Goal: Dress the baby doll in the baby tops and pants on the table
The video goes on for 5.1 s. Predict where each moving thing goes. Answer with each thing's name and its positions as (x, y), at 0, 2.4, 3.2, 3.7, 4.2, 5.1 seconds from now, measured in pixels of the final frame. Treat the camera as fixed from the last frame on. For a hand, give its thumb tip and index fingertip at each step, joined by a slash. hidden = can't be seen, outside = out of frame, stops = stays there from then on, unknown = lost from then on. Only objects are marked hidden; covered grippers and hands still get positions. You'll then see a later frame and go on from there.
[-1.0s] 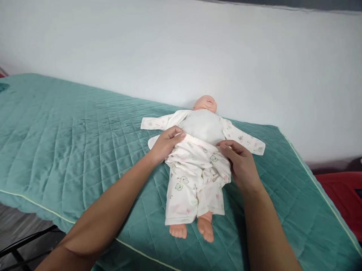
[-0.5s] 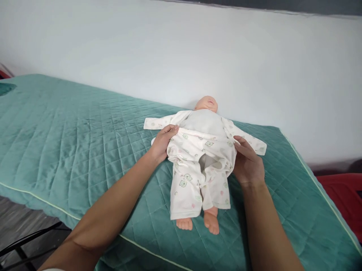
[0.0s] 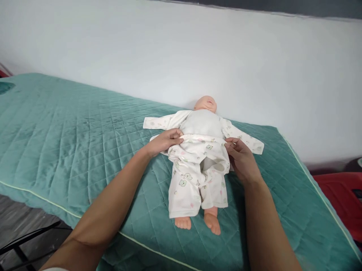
left hand: (185, 140)/(182, 140) (180, 151)/(184, 139) (180, 147)/(179, 143) (179, 136)/(180, 136) (179, 143)/(182, 141) (189, 143)/(194, 137)
right hand: (225, 144)/(226, 141) (238, 130)/(236, 125) (224, 148)/(227, 149) (226, 137)/(228, 141) (220, 151)/(221, 147) (221, 143)/(224, 141)

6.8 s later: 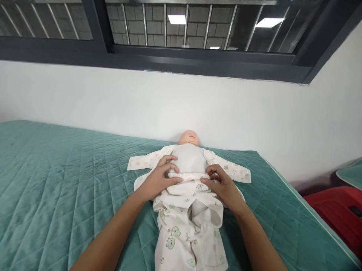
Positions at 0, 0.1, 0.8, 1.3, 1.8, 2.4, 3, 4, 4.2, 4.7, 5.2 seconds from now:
left hand: (181, 177)/(178, 174) (181, 180)/(177, 177) (178, 154)/(173, 156) (173, 158)/(169, 159) (164, 169)/(166, 169) (170, 166)/(169, 168) (172, 163)/(171, 165) (165, 164)/(164, 167) (165, 166)/(168, 166) (172, 168)/(175, 168) (175, 169)/(179, 165)
right hand: (203, 178)/(207, 174) (202, 180)/(205, 174) (196, 158)/(200, 162) (205, 158)/(208, 161) (208, 177)/(209, 172) (207, 175)/(207, 175) (209, 173)/(210, 172) (209, 175)/(203, 173) (208, 174)/(205, 174) (203, 173)/(198, 170) (201, 173)/(198, 166)

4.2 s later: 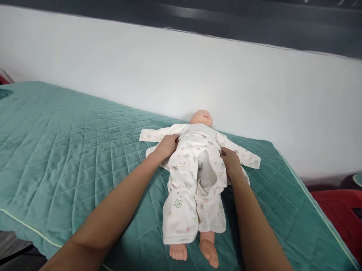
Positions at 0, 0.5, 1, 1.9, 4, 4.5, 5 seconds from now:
left hand: (175, 142)/(179, 143) (182, 144)/(185, 145) (186, 145)/(190, 142) (188, 144)/(192, 143) (183, 136)/(182, 142) (177, 136)/(181, 136) (201, 136)/(199, 134)
right hand: (218, 155)/(214, 155) (213, 154)/(208, 150) (212, 153)/(209, 146) (213, 156)/(209, 148) (215, 150)/(209, 148) (220, 140)/(220, 141) (204, 138)/(208, 140)

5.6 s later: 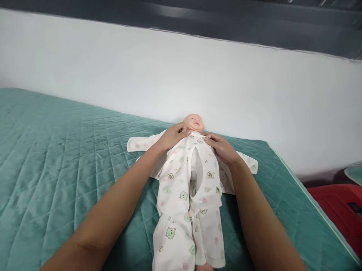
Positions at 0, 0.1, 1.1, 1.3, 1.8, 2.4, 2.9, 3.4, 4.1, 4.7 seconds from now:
left hand: (190, 132)/(182, 134) (188, 130)/(181, 133) (172, 145)/(178, 141) (169, 149)/(174, 145) (172, 148)/(174, 145) (167, 143)/(169, 142) (169, 143)/(174, 142) (174, 143)/(176, 137) (175, 146)/(180, 138) (175, 140)/(178, 140)
right hand: (204, 138)/(206, 144) (203, 136)/(204, 141) (213, 152)/(207, 144) (217, 162)/(212, 152) (215, 158)/(211, 150) stops

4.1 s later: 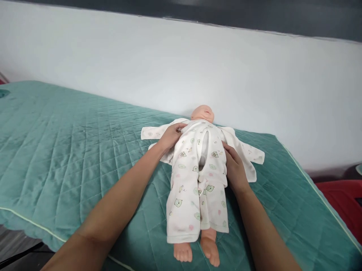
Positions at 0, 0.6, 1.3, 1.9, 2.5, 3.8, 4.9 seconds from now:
left hand: (185, 135)/(190, 128) (185, 130)/(188, 130) (185, 128)/(187, 130) (181, 125)/(181, 127) (164, 153)/(172, 149) (212, 262)/(220, 259) (167, 245)/(180, 229)
right hand: (221, 148)/(219, 142) (222, 148)/(219, 141) (221, 148)/(219, 141) (221, 149)/(219, 140) (225, 162)/(222, 150) (231, 264)/(226, 256) outside/(194, 247)

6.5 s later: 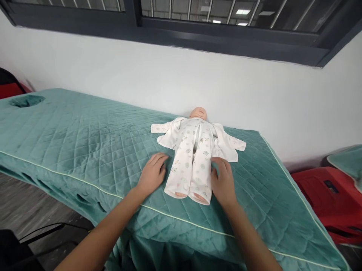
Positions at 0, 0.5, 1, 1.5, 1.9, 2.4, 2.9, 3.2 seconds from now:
white patterned baby pants: (192, 160) (195, 159) (198, 153) (198, 154) (194, 157) stops
left hand: (164, 165)/(170, 158) (187, 154)/(189, 149) (190, 153)/(191, 150) (188, 152)/(187, 151) (185, 156)/(186, 156) (164, 141)/(159, 136) (163, 142)/(158, 139) (161, 140)/(160, 141)
right hand: (215, 169)/(210, 160) (205, 157)/(201, 153) unknown

